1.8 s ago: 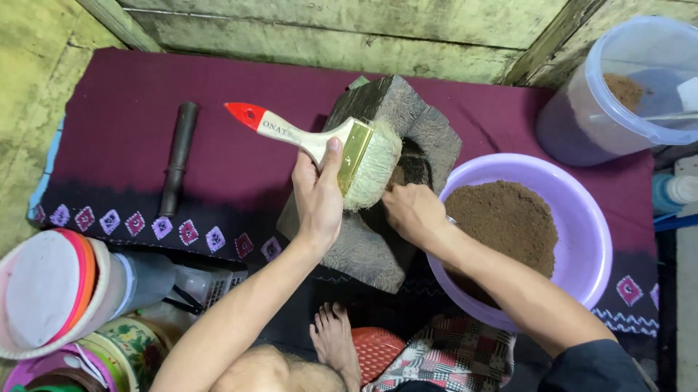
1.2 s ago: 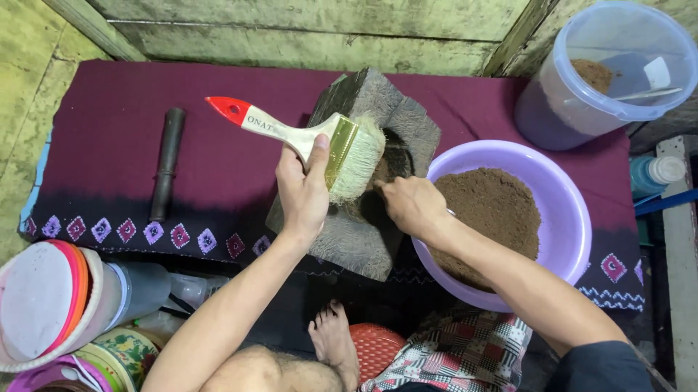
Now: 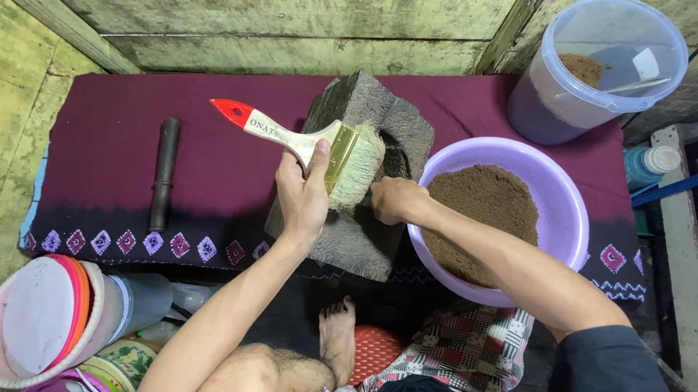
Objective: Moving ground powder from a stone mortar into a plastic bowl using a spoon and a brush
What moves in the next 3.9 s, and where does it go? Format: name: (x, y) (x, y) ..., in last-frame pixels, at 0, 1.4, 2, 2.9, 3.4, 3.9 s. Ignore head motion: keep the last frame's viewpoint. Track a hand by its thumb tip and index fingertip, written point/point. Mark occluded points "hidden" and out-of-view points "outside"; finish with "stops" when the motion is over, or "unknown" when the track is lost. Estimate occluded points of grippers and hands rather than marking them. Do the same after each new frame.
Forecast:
red-tipped paintbrush: (308, 144) (385, 189) (348, 153) (295, 136) (270, 141) (296, 144)
metal spoon: hidden (488, 222) (441, 191) (402, 163) (366, 154) hidden
left hand: (326, 142)/(321, 133) (393, 207)/(370, 198) (368, 160)/(344, 175) (305, 130)/(296, 129) (288, 134)/(284, 130) (340, 147)/(311, 130)
right hand: (385, 207)/(388, 207) (492, 224)/(494, 230) (454, 201)/(450, 191) (408, 181)/(401, 174) (378, 176)/(371, 170) (392, 202)/(382, 205)

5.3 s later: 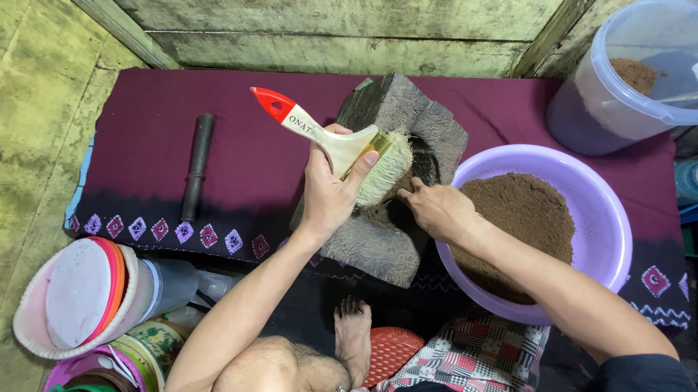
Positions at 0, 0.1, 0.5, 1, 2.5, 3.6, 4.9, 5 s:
red-tipped paintbrush: (337, 146) (338, 145) (346, 151) (367, 165) (413, 182) (356, 157) (360, 150) (362, 148)
metal spoon: hidden hidden hidden hidden (514, 231) (425, 157) hidden hidden
left hand: (376, 152)/(349, 136) (376, 154)/(349, 137) (384, 163)/(358, 142) (403, 183)/(382, 157) (412, 211)/(399, 188) (391, 165)/(369, 168) (388, 159)/(370, 162) (385, 162)/(367, 165)
right hand: (424, 205)/(408, 199) (418, 207)/(412, 204) (407, 204)/(416, 210) (434, 210)/(440, 202) (530, 241)/(530, 235) (437, 177)/(432, 170) (428, 199)/(434, 208) (426, 187)/(432, 193)

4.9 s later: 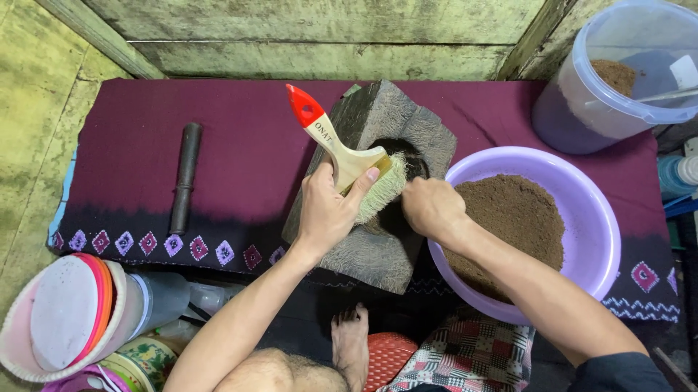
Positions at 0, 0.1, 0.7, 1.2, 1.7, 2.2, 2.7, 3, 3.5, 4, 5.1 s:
red-tipped paintbrush: (347, 159) (349, 157) (342, 161) (345, 160) (342, 160) (380, 193) (407, 185) (371, 171) (331, 158) (321, 153) (328, 155)
metal spoon: hidden hidden hidden hidden hidden hidden (495, 220) (514, 214) (422, 177) hidden (465, 214)
left hand: (375, 168)/(358, 171) (372, 171)/(355, 173) (366, 170)/(350, 175) (368, 172)/(350, 175) (365, 174)/(343, 180) (402, 218)/(392, 211) (402, 213)/(388, 188) (394, 182)/(380, 172) (363, 161)/(343, 153) (352, 155)/(335, 146) (357, 160)/(339, 161)
right hand: (418, 204)/(424, 212) (415, 191)/(422, 198) (418, 204)/(422, 209) (409, 219)/(416, 227) (394, 223)/(392, 220) (422, 207)/(417, 214) (503, 228)/(506, 238) (531, 226)/(531, 225) (445, 195)/(433, 174) (412, 197)/(404, 178) (409, 193)/(398, 173)

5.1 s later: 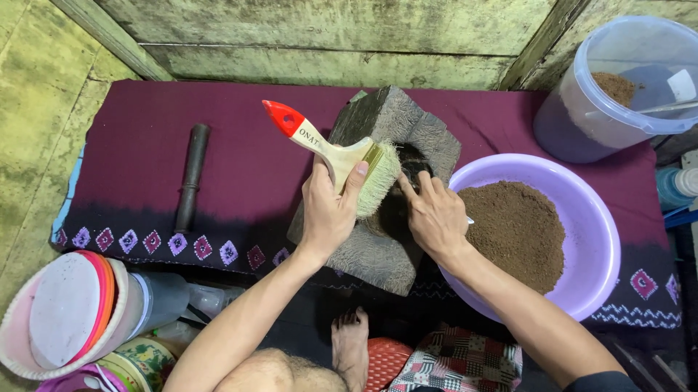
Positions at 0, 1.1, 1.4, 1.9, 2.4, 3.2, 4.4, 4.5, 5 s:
red-tipped paintbrush: (337, 157) (339, 157) (337, 156) (333, 157) (336, 160) (329, 160) (323, 158) stops
metal spoon: (467, 219) (471, 212) (470, 211) (469, 210) (472, 215) (408, 168) (399, 173) stops
left hand: (366, 162)/(347, 163) (365, 163)/(348, 174) (366, 161)/(348, 174) (364, 159)/(347, 164) (362, 162)/(346, 157) (354, 161)/(341, 152) (348, 154)/(341, 145) (348, 154)/(339, 147) (343, 155)/(335, 148)
right hand: (413, 197)/(402, 178) (416, 190)/(406, 169) (413, 190)/(405, 169) (415, 187)/(402, 168) (418, 195)/(405, 181) (420, 193)/(405, 176) (409, 191)/(397, 175) (413, 184)/(404, 162) (415, 193)/(407, 168)

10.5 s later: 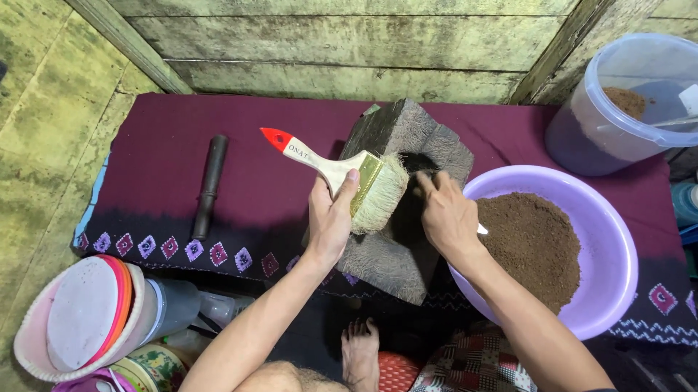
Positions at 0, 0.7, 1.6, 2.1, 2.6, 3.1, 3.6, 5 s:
red-tipped paintbrush: (336, 171) (340, 176) (351, 176) (348, 174) (339, 173) (343, 172) (344, 174) (388, 190)
metal spoon: (479, 228) hidden (491, 243) (489, 238) (487, 233) (485, 229) (405, 227) (540, 220)
dark stone mortar: (394, 203) (398, 197) (394, 195) (392, 195) (393, 199) (396, 198) (393, 200) (409, 195)
left hand: (360, 170)/(351, 156) (363, 178)/(355, 167) (377, 181)/(365, 174) (372, 177)/(364, 173) (359, 175)/(355, 159) (361, 178)/(353, 159) (362, 179)/(357, 164) (406, 200)/(388, 185)
right hand: (426, 194)/(421, 179) (429, 209)/(421, 191) (437, 222)/(426, 212) (432, 228)/(422, 216) (412, 202)/(412, 195) (429, 227)/(431, 223) (424, 223)/(433, 231) (560, 232)/(559, 220)

